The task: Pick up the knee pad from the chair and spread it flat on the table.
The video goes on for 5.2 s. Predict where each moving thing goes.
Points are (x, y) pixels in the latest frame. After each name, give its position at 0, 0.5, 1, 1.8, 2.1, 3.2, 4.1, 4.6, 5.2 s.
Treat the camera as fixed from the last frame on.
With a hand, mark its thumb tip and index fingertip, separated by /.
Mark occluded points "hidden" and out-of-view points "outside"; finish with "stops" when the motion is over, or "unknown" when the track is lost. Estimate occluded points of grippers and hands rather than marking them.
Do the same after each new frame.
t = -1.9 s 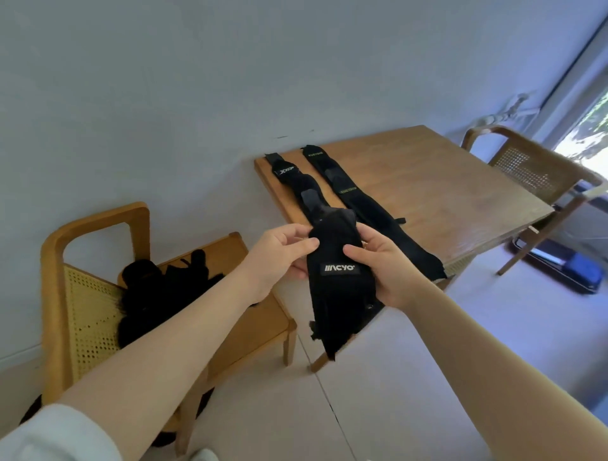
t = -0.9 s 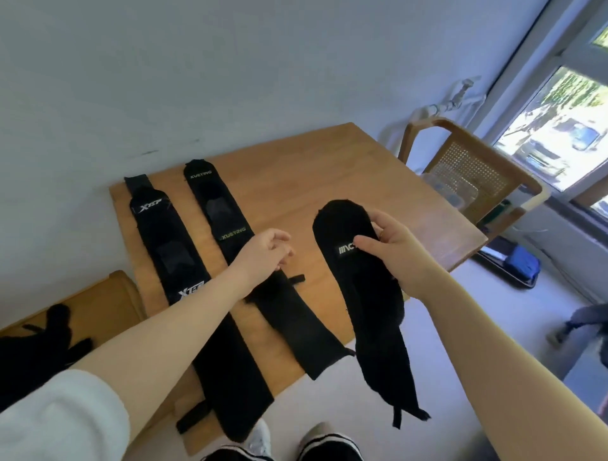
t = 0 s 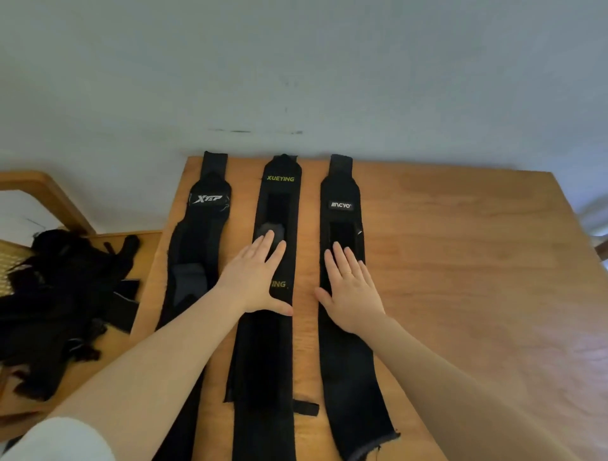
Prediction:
black INCYO wrap: (344, 304) (328, 286) stops
left hand: (296, 307)/(284, 234) (282, 285)/(267, 225) outside/(17, 349) outside outside outside outside outside outside
right hand: (316, 281)/(329, 244) (303, 268)/(316, 227) (24, 370)/(47, 318) (33, 318)/(47, 307) (33, 324)/(37, 291) outside outside outside outside

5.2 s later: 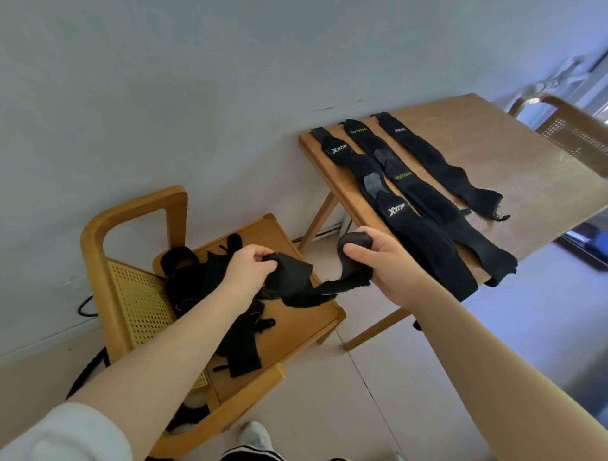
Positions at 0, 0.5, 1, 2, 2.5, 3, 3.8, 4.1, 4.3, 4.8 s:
black INCYO wrap: (318, 280) (605, 365) outside (501, 184) (482, 195) stops
black XUEYING wrap: hidden hidden hidden hidden hidden hidden hidden hidden (200, 319) (215, 284)
left hand: (275, 261)/(275, 251) (583, 254)/(576, 261) outside (450, 185)/(425, 160) (450, 172)/(425, 154) (445, 181)/(431, 158) (263, 298)/(255, 283) (212, 291)/(202, 280) (193, 290)/(186, 282) (212, 282)/(212, 286)
right hand: (341, 249)/(339, 242) (579, 269)/(569, 261) outside (466, 153)/(452, 146) (442, 164)/(439, 149) (451, 191)/(437, 167) (302, 276)/(292, 279) (253, 275)/(249, 277) (238, 292)/(238, 285) (230, 289)/(234, 277)

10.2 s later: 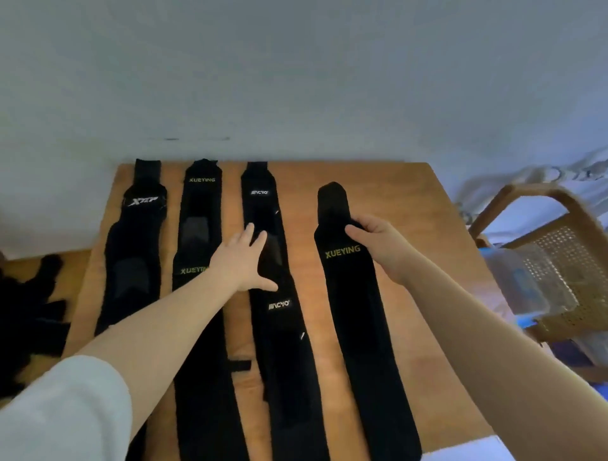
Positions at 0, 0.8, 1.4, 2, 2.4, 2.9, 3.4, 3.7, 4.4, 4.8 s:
black XUEYING wrap: (363, 323) (331, 267) (322, 247) stops
black XUEYING wrap: outside outside outside outside outside (3, 347) outside outside outside outside
left hand: (278, 283)/(265, 224) (268, 279)/(273, 221) (213, 275)/(214, 244) outside outside outside outside outside outside outside
right hand: (346, 226)/(334, 223) (307, 251)/(310, 224) (244, 265)/(238, 249) outside outside outside/(12, 348) outside outside outside outside

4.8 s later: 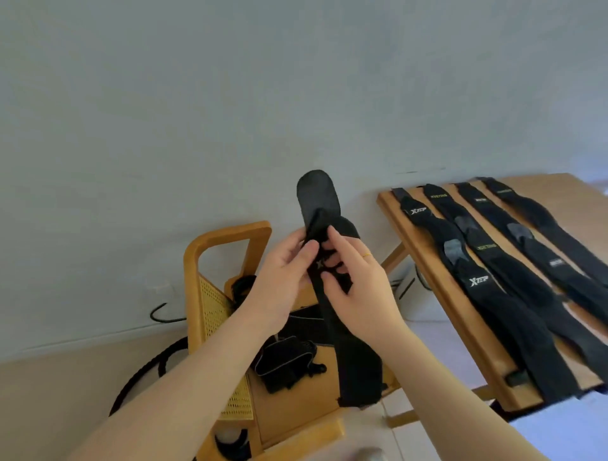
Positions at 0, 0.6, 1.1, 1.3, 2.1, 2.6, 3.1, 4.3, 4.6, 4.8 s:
black XUEYING wrap: (340, 290) (515, 305) outside outside outside outside (594, 266) outside stops
left hand: (318, 241)/(330, 224) (486, 251)/(493, 251) outside outside (562, 277)/(553, 265) (543, 235)/(528, 208) (533, 227)/(524, 212) (568, 243)/(549, 218) (579, 253)/(551, 223) (606, 241)/(593, 214)
right hand: (322, 269)/(324, 223) (531, 287)/(498, 256) outside outside outside (567, 226)/(559, 223) (552, 228)/(544, 229) outside/(591, 252) outside/(593, 256) outside/(592, 260)

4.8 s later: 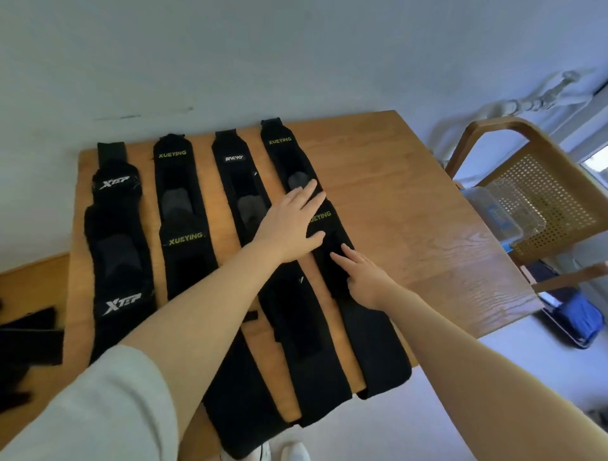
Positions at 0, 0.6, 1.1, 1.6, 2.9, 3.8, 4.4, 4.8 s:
left hand: (325, 228)/(322, 186) outside outside outside outside outside outside outside
right hand: (350, 278)/(334, 247) outside outside outside outside outside outside outside

